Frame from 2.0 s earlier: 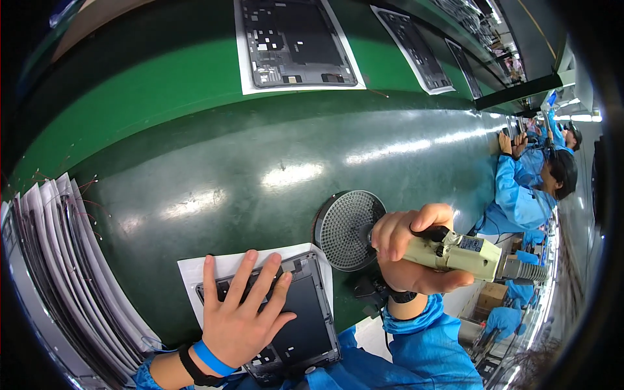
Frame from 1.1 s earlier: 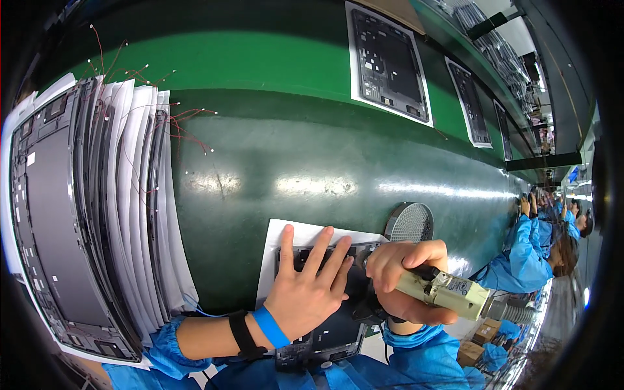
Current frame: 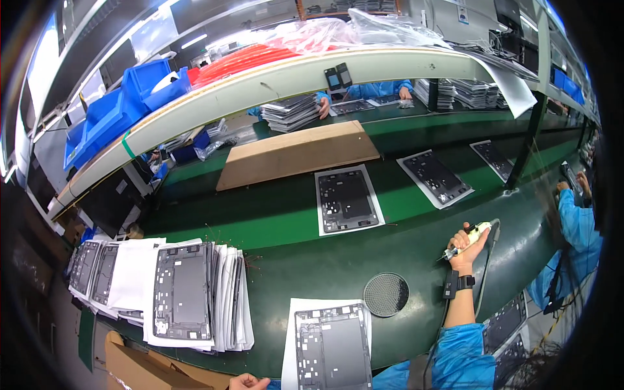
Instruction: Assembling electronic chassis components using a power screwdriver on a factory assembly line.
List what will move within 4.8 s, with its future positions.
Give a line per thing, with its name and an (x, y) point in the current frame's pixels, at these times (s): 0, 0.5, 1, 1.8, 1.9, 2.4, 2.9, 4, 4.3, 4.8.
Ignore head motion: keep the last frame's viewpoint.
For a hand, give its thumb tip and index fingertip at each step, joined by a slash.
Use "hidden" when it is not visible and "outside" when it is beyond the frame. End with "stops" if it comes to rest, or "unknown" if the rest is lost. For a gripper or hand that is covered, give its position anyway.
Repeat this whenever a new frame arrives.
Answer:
cream power screwdriver: (467, 240) (461, 240) (460, 239) (464, 240) (467, 239) (466, 241) (462, 242) (472, 236) (465, 241) (485, 249)
tablet chassis on white sheet: (331, 349) (331, 350) (187, 291) stops
tablet chassis on white sheet: (347, 200) (347, 200) (347, 200) (347, 200) (347, 200) (347, 200) (338, 203) (348, 352) stops
left hand: (257, 373)/(261, 382) (307, 387)/(306, 375) (148, 337)/(137, 314) (167, 340)/(140, 323) (265, 341)/(264, 332) (322, 230)/(305, 224) (316, 225)/(312, 229) outside (341, 353)/(346, 333) (354, 352)/(358, 326)
right hand: (489, 227)/(469, 225) (482, 224)/(462, 225) (480, 222)/(460, 224) (484, 222)/(464, 224) (487, 221)/(467, 224) (485, 224)/(466, 225) (483, 224)/(463, 227) (490, 215)/(471, 220) (483, 220)/(464, 226) (514, 234)/(478, 236)

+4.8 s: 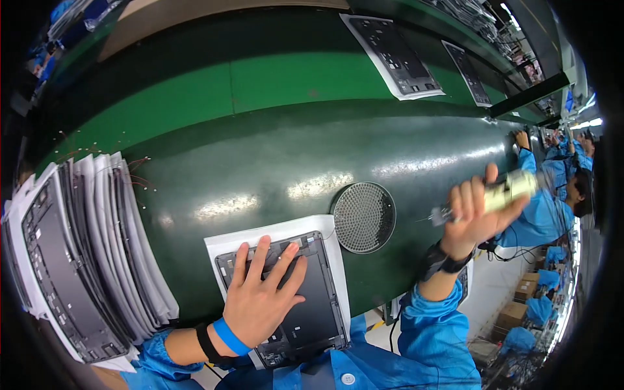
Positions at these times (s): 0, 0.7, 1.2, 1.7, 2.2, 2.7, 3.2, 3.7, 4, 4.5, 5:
cream power screwdriver: (492, 197) (430, 236) (437, 256) (365, 269) (368, 272) (453, 252) (450, 232) (449, 236) (450, 235) (450, 289) (366, 278)
left hand: (299, 302)/(301, 267) (297, 301)/(294, 277) (302, 304)/(295, 274) (306, 298)/(303, 275) (308, 297)/(306, 274) (312, 306)/(307, 273) (310, 306)/(308, 276) (315, 306)/(309, 273) (317, 306)/(313, 272) (319, 302)/(312, 274) (317, 298)/(316, 274)
right hand: (528, 199)/(493, 179) (459, 280)/(416, 210) (477, 306)/(441, 229) (400, 325)/(350, 241) (398, 329)/(347, 247) (486, 294)/(452, 227) (476, 269)/(434, 209) (473, 271)/(431, 210) (476, 272)/(434, 209) (481, 337)/(461, 253) (410, 334)/(345, 247)

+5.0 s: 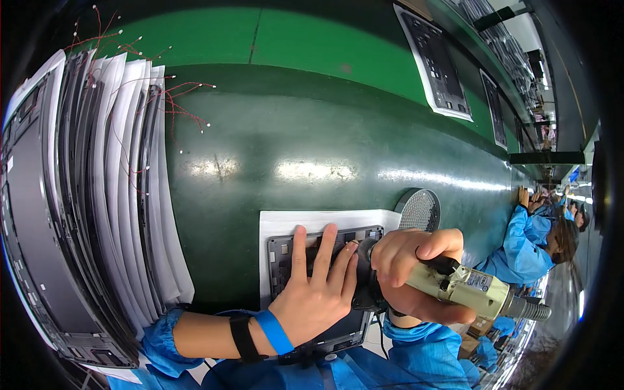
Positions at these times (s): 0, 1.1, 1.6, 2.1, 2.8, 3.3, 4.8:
cream power screwdriver: (451, 281) (499, 250) (481, 226) stops
tablet chassis on white sheet: (324, 291) (324, 291) (324, 291) (312, 271) (58, 246) (95, 184) (129, 238)
stack of chassis with white sheets: (90, 210) (90, 210) (90, 210) (90, 210) (95, 208) (100, 206) (116, 249)
left hand: (340, 290)/(344, 265) (333, 269)/(343, 243) (249, 346)/(247, 344) (279, 339)/(270, 297) unknown
right hand: (469, 332)/(428, 249) (520, 248)/(512, 227) (473, 220)/(459, 206) (355, 307)/(345, 303) (53, 237)/(51, 159) (242, 212)/(233, 186) (181, 249)/(150, 262)

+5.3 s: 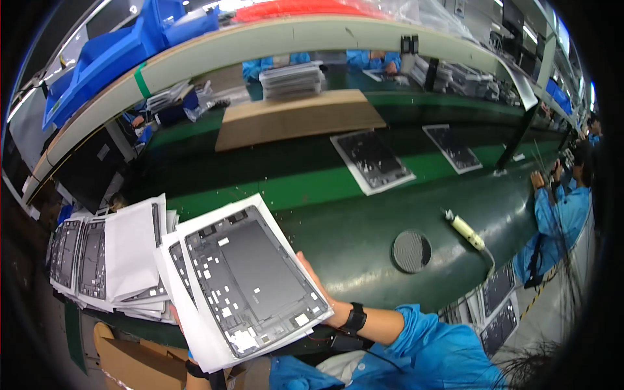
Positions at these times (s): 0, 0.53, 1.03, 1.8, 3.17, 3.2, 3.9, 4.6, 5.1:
tablet chassis on white sheet: (253, 280) (265, 209) (278, 115) hidden (305, 91) stops
tablet chassis on white sheet: (372, 160) (372, 160) (372, 160) (372, 160) (365, 174) (366, 172) (343, 289) (363, 313) (365, 317)
stack of chassis with white sheets: (244, 286) (257, 216) (279, 128) (290, 155) (301, 114) stops
left hand: (205, 341)/(221, 330) (230, 246)/(246, 247) (252, 134)/(268, 153) (252, 160)/(278, 171) (353, 179)/(356, 180) (351, 180)/(354, 180) (327, 335)/(327, 311) (368, 329)/(366, 322) (371, 304)/(374, 279)
right hand: (295, 262)/(271, 275) (311, 186)/(293, 194) (319, 116)/(307, 111) (327, 149)/(323, 123) (392, 166)/(396, 170) (390, 165)/(394, 170) (387, 306)/(381, 292) (408, 328)/(417, 311) (467, 276)/(474, 267)

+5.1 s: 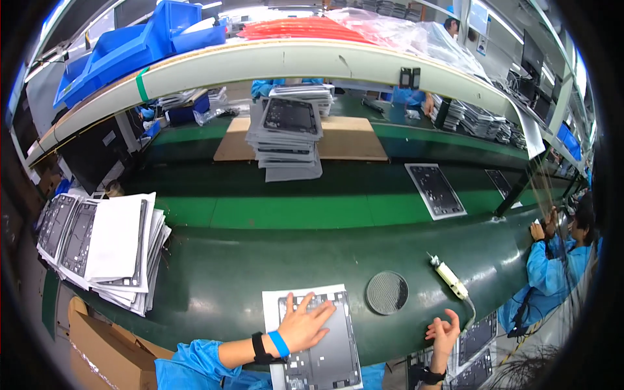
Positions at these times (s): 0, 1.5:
cream power screwdriver: (449, 277) (459, 251)
right hand: (437, 320)/(446, 310) (451, 239)/(452, 239)

